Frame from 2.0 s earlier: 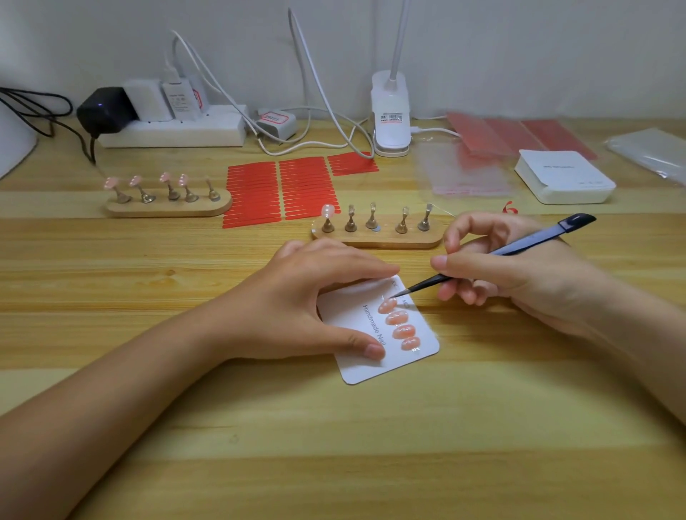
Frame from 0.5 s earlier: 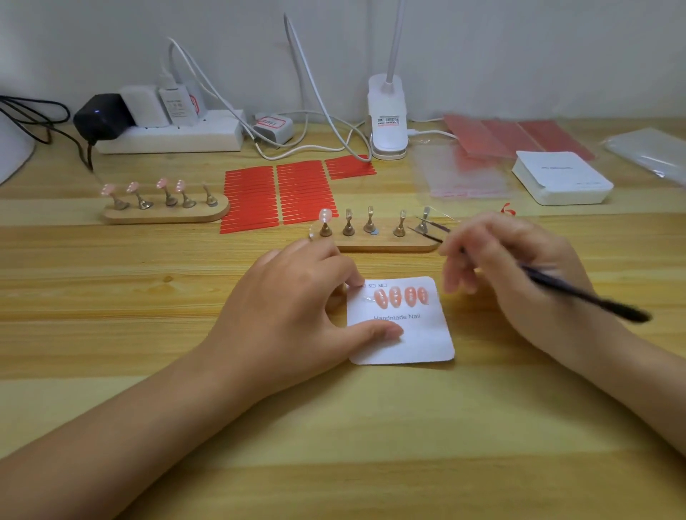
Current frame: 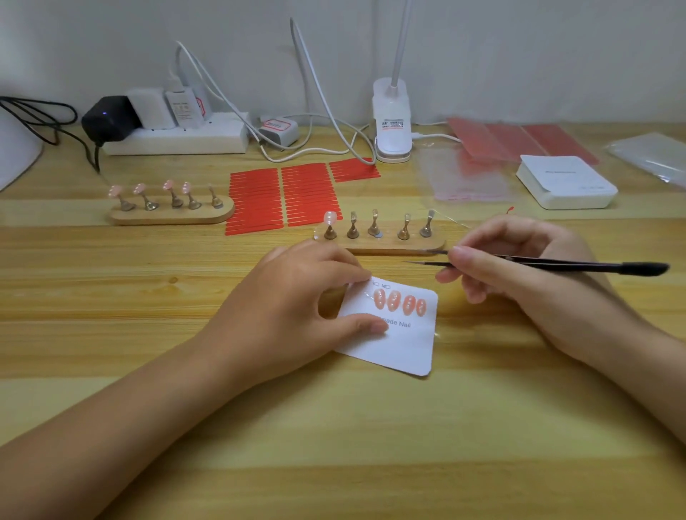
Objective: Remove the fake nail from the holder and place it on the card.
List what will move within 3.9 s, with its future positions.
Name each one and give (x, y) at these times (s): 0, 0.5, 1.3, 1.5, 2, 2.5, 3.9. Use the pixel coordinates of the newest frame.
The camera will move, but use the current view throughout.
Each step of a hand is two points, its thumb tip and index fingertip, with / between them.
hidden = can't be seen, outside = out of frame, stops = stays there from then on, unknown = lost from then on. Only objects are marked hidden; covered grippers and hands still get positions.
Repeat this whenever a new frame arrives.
black tweezers: (541, 264) (508, 253) (496, 254) (499, 253) (498, 257) stops
pink decorated fake nail: (379, 299) (392, 304) (395, 307) (395, 298) (393, 304) stops
left hand: (394, 325)/(378, 280) (387, 327)/(406, 243) stops
right hand: (458, 260)/(447, 258) (446, 277)/(465, 277) (433, 278)/(447, 262) (443, 272)/(453, 254) (441, 275)/(452, 258) (435, 276)/(450, 259) (434, 275)/(451, 262)

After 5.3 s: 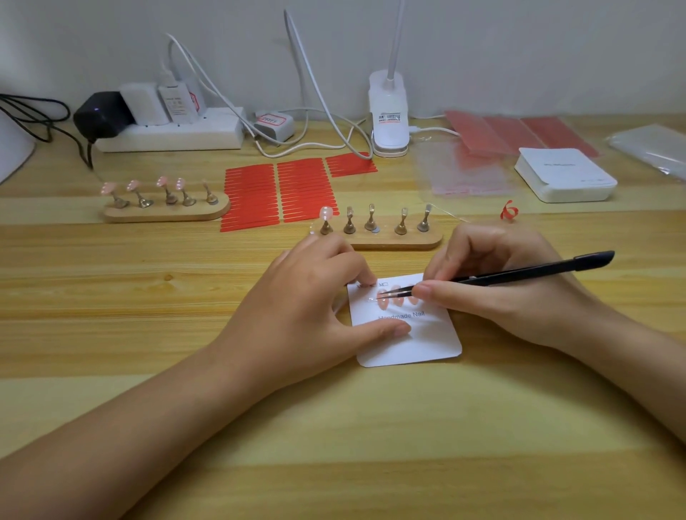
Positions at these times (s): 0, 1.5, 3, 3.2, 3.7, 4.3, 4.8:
black tweezers: (496, 278) (459, 298) (456, 299) (460, 295) (458, 290) (533, 246) (504, 263)
left hand: (413, 331)/(374, 289) (407, 326)/(390, 286) (403, 325)/(390, 284) (401, 325)/(391, 284) (402, 326)/(392, 285) (399, 324)/(392, 279) (398, 325)/(393, 278)
right hand: (416, 289)/(440, 290) (387, 301)/(394, 291) (384, 305)/(397, 291) (390, 296)/(395, 286) (386, 309)/(391, 286) (470, 203)/(417, 233) (438, 279)/(459, 282)

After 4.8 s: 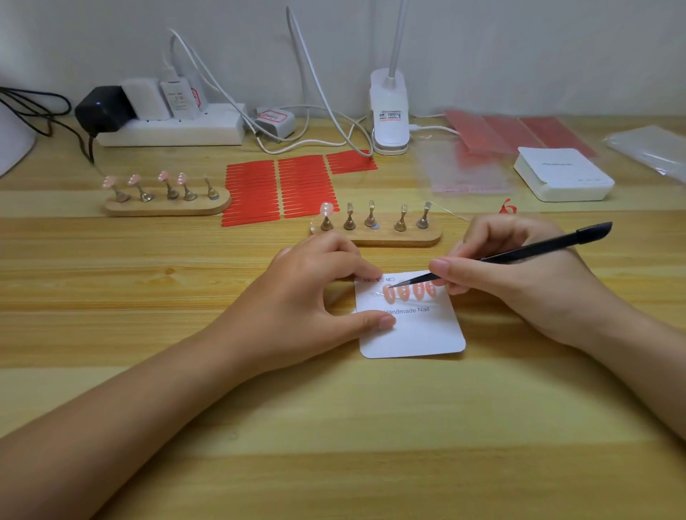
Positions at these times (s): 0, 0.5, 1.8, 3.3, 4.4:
black tweezers: (502, 258) (499, 263) (538, 225) (419, 189) (515, 239)
large pink decorated fake nail: (326, 209) (326, 209) (326, 209) (323, 205) (390, 239)
left hand: (397, 319)/(392, 274) (405, 320)/(392, 273) (335, 225)/(329, 216) (338, 219)/(336, 209) (375, 298)/(381, 257)
right hand: (436, 274)/(458, 277) (430, 277)/(456, 279) (467, 228)/(457, 219) (339, 202)/(363, 206) (437, 233)/(454, 240)

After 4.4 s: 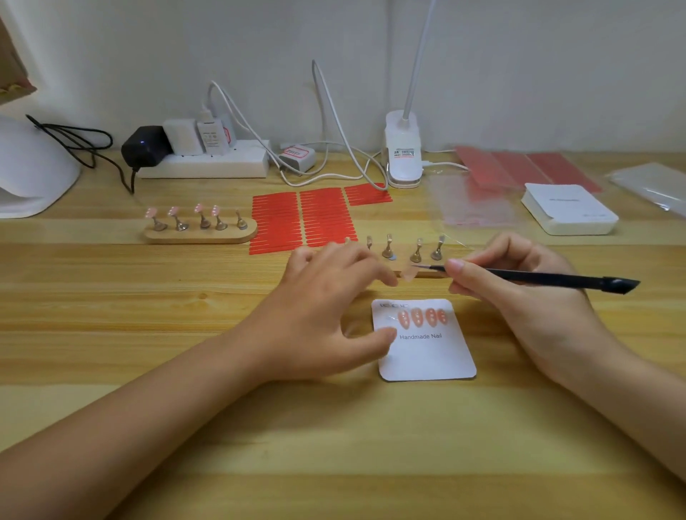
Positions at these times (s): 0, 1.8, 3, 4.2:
white nail display card: (422, 339) (422, 339) (375, 353) (361, 326)
black tweezers: (525, 277) (526, 324) (514, 271) (471, 257)
pink decorated fake nail: (404, 318) (404, 318) (384, 335) (375, 312)
large pink decorated fake nail: (409, 272) (395, 309) (398, 326) (393, 319)
left hand: (396, 327)/(399, 288) (400, 341)/(403, 299) (365, 303)/(405, 256) (331, 323)/(392, 264)
right hand: (453, 269)/(469, 275) (415, 303)/(433, 306) (459, 274)/(458, 289) (430, 277)/(439, 285)

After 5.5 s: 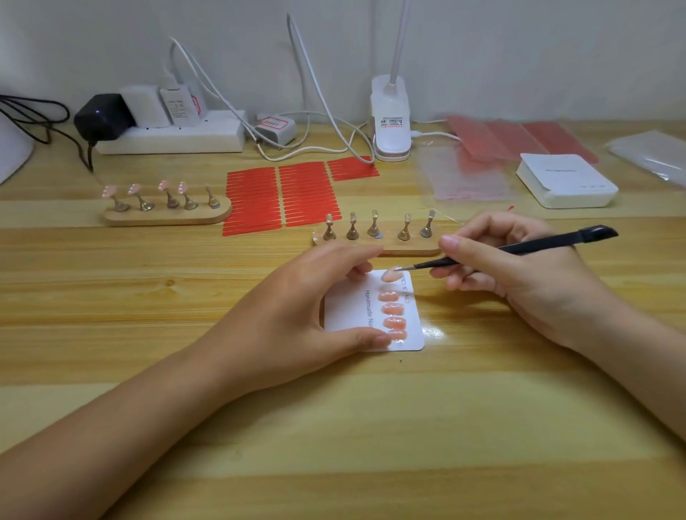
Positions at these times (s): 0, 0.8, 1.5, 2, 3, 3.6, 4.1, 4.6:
white nail display card: (373, 311) (374, 310) (374, 310) (374, 310) (375, 308) (378, 306) (422, 304) (415, 315)
black tweezers: (508, 251) (502, 257) (509, 253) (509, 284) (510, 324) (499, 327) (518, 260) (518, 259)
pink decorated fake nail: (388, 296) (389, 297) (388, 297) (388, 296) (388, 296) (390, 294) (401, 283) (400, 293)
large pink decorated fake nail: (391, 276) (386, 284) (387, 285) (388, 286) (386, 285) (387, 283) (388, 285) (386, 292)
left hand: (396, 342)/(397, 246) (393, 342)/(390, 267) (394, 339)/(395, 285) (393, 340)/(397, 280) (393, 341)/(384, 282) (395, 317)/(390, 282) (394, 330)/(375, 307) (395, 316)/(379, 283)
right hand: (448, 246)/(451, 248) (435, 252)/(442, 259) (449, 242)/(455, 250) (427, 266)/(450, 286) (429, 273)/(444, 299) (423, 277)/(448, 303) (448, 254)/(461, 258) (441, 251)/(473, 259)

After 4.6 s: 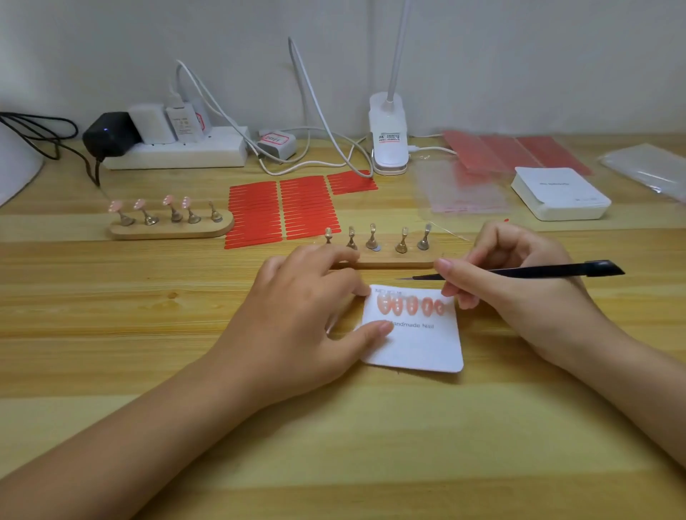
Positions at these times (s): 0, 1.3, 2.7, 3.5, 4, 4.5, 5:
black tweezers: (510, 272) (503, 312) (489, 346) (492, 356) (487, 355) (491, 367) (478, 386)
left hand: (392, 328)/(377, 295) (392, 333)/(388, 292) (381, 343)/(386, 293) stops
right hand: (436, 264)/(468, 272) (425, 300)/(473, 314) (412, 312)/(442, 327) (416, 312)/(452, 328) (411, 314)/(449, 327) (419, 315)/(454, 339) (420, 320)/(424, 348)

